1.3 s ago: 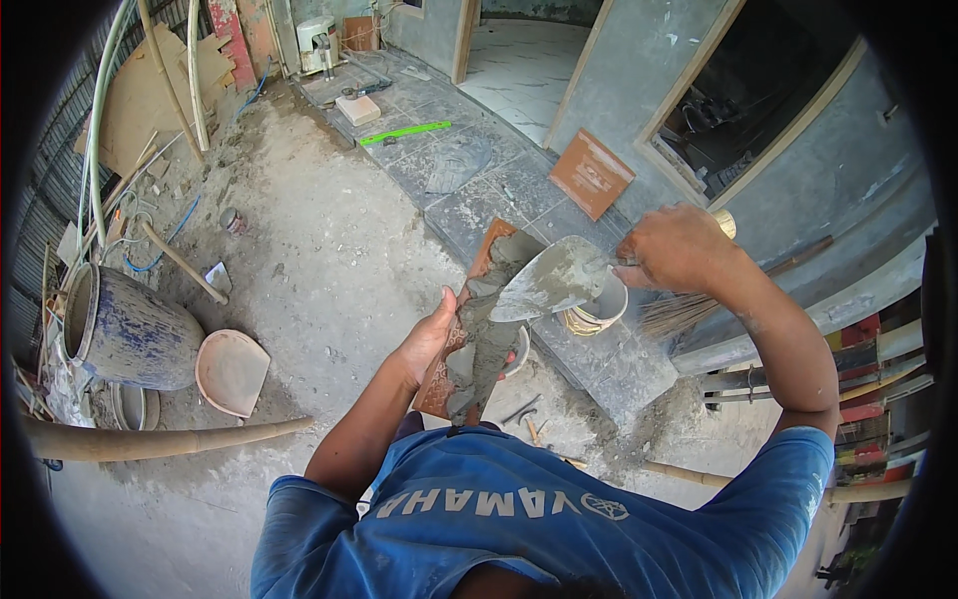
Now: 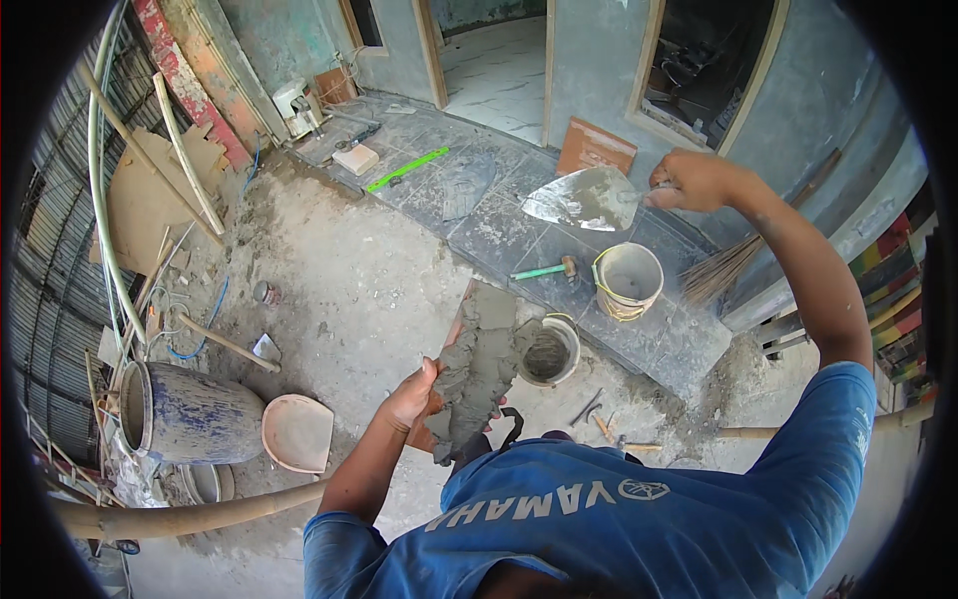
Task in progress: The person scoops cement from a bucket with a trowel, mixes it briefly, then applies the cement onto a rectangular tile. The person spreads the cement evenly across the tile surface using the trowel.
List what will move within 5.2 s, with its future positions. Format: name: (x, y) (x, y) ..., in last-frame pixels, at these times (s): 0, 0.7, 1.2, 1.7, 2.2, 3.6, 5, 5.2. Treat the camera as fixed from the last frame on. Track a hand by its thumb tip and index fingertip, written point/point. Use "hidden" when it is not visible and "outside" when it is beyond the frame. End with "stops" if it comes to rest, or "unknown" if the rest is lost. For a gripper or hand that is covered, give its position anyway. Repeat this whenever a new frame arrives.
mortar-coated rectangular tile: (476, 371) (475, 318) (467, 303) (463, 296) (403, 272) (447, 322) (449, 347) (451, 357)
steel trowel with wooden handle: (596, 199) (533, 307) (527, 330) (546, 316) (528, 331) (514, 288) (589, 267) (577, 279)
left hand: (422, 357)/(486, 362) (429, 311)/(484, 299) (427, 301)/(474, 281) (418, 294)/(464, 270) (368, 285)/(405, 238) (386, 299)/(438, 276) (392, 316)/(460, 302) (396, 328)/(467, 323)
right hand: (646, 212)/(665, 207) (572, 320)/(596, 344) (566, 348)/(591, 371) (596, 350)/(616, 368) (567, 398)/(579, 393) (569, 296)/(589, 310) (636, 295)/(648, 286) (630, 281)/(644, 271)

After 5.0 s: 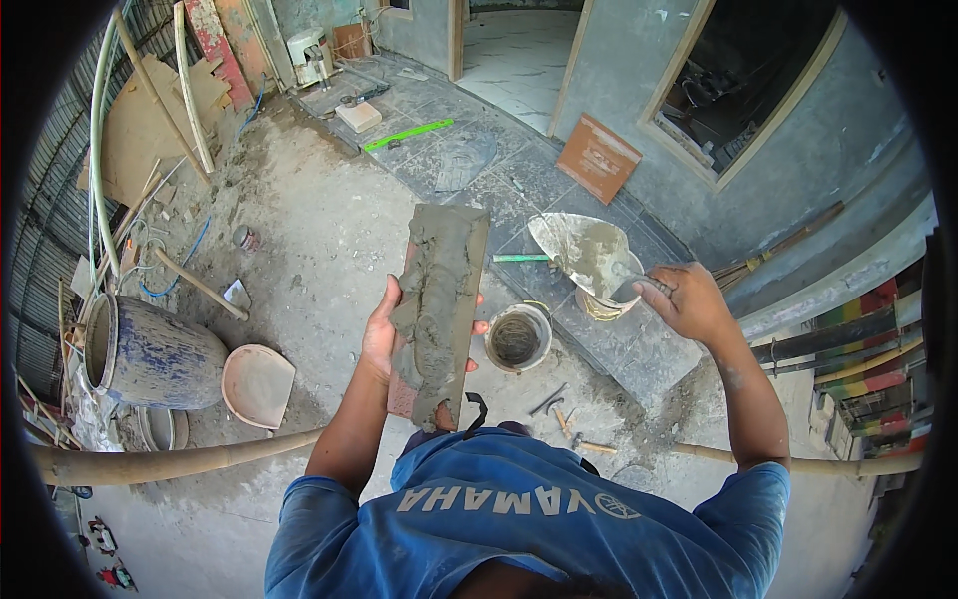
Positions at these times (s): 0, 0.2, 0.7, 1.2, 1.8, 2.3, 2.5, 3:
mortar-coated rectangular tile: (439, 314) (440, 326) (455, 372) (427, 310) (430, 279) (438, 284) (432, 285) (419, 281)
steel trowel with wooden handle: (593, 259) (581, 268) (557, 250) (543, 304) (536, 360) (522, 339) (548, 353) (605, 314)
left hand: (386, 273)/(457, 270) (388, 287)/(461, 293) (423, 329)/(468, 361) (384, 271)/(447, 274) (382, 247)/(437, 233) (390, 251)/(449, 242) (383, 254)/(444, 242) (374, 260)/(426, 239)
right hand: (636, 295)/(647, 289) (635, 280)/(647, 273) (604, 257)/(619, 248) (576, 352)/(583, 360) (595, 399)/(603, 378) (597, 354)/(597, 335) (615, 361)/(615, 346) (637, 359)/(641, 351)

